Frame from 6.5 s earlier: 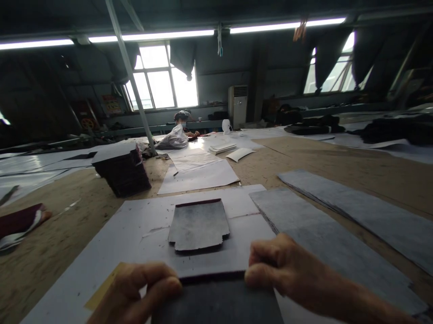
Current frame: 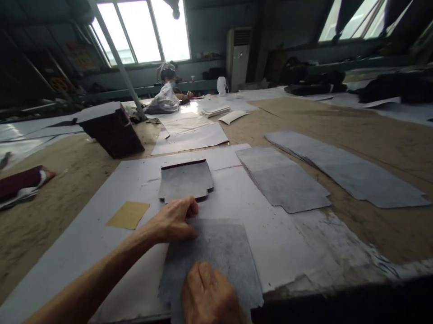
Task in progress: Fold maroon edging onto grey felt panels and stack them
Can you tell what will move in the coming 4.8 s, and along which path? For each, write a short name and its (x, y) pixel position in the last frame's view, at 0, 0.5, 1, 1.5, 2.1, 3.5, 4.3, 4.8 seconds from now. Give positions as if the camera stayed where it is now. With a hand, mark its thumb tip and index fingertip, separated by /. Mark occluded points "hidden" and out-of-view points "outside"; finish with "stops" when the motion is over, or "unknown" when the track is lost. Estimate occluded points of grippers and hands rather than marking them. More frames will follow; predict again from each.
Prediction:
grey felt panel with maroon edge: (210, 263) (208, 266) (212, 261) (215, 260) (220, 259) (193, 261) (193, 255) (192, 261)
left hand: (193, 235)/(196, 217) (192, 233)/(199, 225) (199, 221)/(210, 222) (197, 230)/(210, 230) (198, 232)/(211, 227) (179, 236)/(189, 235) (171, 264)/(177, 264) (171, 272)/(184, 259)
right hand: (194, 284)/(187, 292) (231, 225)/(225, 217) (234, 217)/(225, 216) (237, 223)/(225, 218) (249, 225)/(232, 219) (209, 231)/(198, 226) (195, 231)/(175, 227) (198, 220)/(189, 216)

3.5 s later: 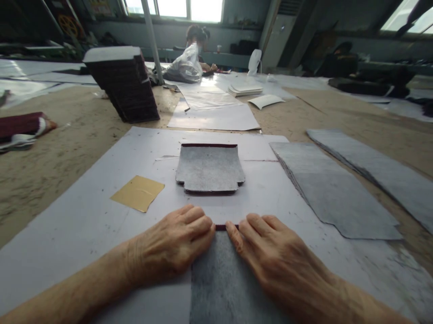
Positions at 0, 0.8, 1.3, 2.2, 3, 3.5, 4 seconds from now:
grey felt panel with maroon edge: (227, 281) (223, 271) (226, 284) (239, 250) (216, 165) (219, 169) (219, 169)
grey felt panel with maroon edge: (332, 191) (332, 191) (332, 191) (332, 191) (332, 191) (332, 191) (326, 183)
left hand: (206, 240)/(216, 238) (198, 280)/(200, 275) (195, 289)/(210, 271) (185, 226)/(185, 234) (195, 142)/(196, 145) unknown
right hand: (247, 242)/(228, 229) (224, 234)/(198, 223) (229, 221)/(217, 214) (271, 219)/(274, 235) (234, 143)/(231, 144) (263, 161)/(261, 157) (329, 199)/(333, 203)

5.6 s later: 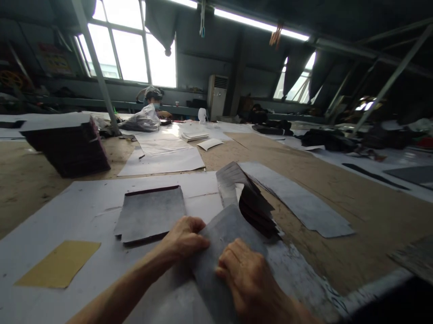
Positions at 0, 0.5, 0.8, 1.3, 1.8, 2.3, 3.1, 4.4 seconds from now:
grey felt panel with maroon edge: (220, 257) (225, 264) (196, 297) (187, 314) (187, 315) (187, 314) (190, 312) (167, 320)
stack of unfolded grey felt panels: (247, 196) (253, 200) (256, 206) stops
right hand: (229, 257)/(229, 268) (282, 214)/(278, 211) (279, 210)/(280, 200) (197, 258)/(191, 250) (202, 256)/(190, 251) (205, 259)/(192, 255) (219, 248)/(210, 242) (181, 267)/(168, 258)

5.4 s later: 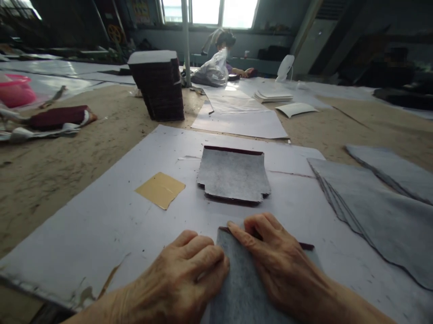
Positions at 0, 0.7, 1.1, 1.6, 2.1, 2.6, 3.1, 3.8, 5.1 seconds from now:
grey felt panel with maroon edge: (250, 283) (249, 292) (257, 303) (265, 316) (273, 323) (280, 316) (281, 313) (307, 305) (292, 269)
left hand: (216, 285)/(231, 275) (212, 288)/(231, 273) (208, 291)/(234, 282) (207, 296)/(232, 283) (208, 301)/(234, 292) (210, 283)/(223, 270) (287, 258)/(281, 250) (294, 248)/(314, 251) (263, 249)/(264, 256)
right hand: (255, 245)/(229, 227) (249, 249)/(219, 221) (263, 252)/(238, 231) (249, 259)/(226, 239) (231, 259)/(213, 246) (311, 263)/(306, 244) (314, 260)/(312, 245) (320, 254)/(317, 259) (323, 250)/(318, 261)

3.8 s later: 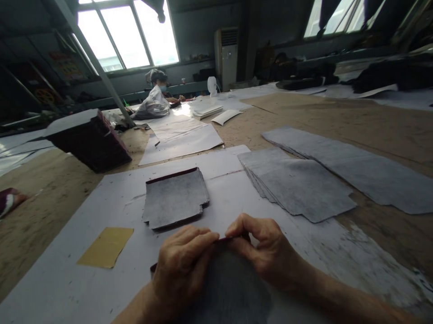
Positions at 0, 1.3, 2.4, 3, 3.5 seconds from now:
grey felt panel with maroon edge: (223, 288) (222, 261) (179, 199) (174, 203) (181, 196)
left hand: (212, 243)/(224, 238) (199, 256)/(202, 262) (153, 177)/(157, 178) (154, 181)/(157, 181) (177, 203)/(179, 189)
right hand: (232, 238)/(231, 242) (236, 233)/(240, 243) (198, 166)/(198, 168) (208, 162)/(206, 167) (304, 202)/(304, 198)

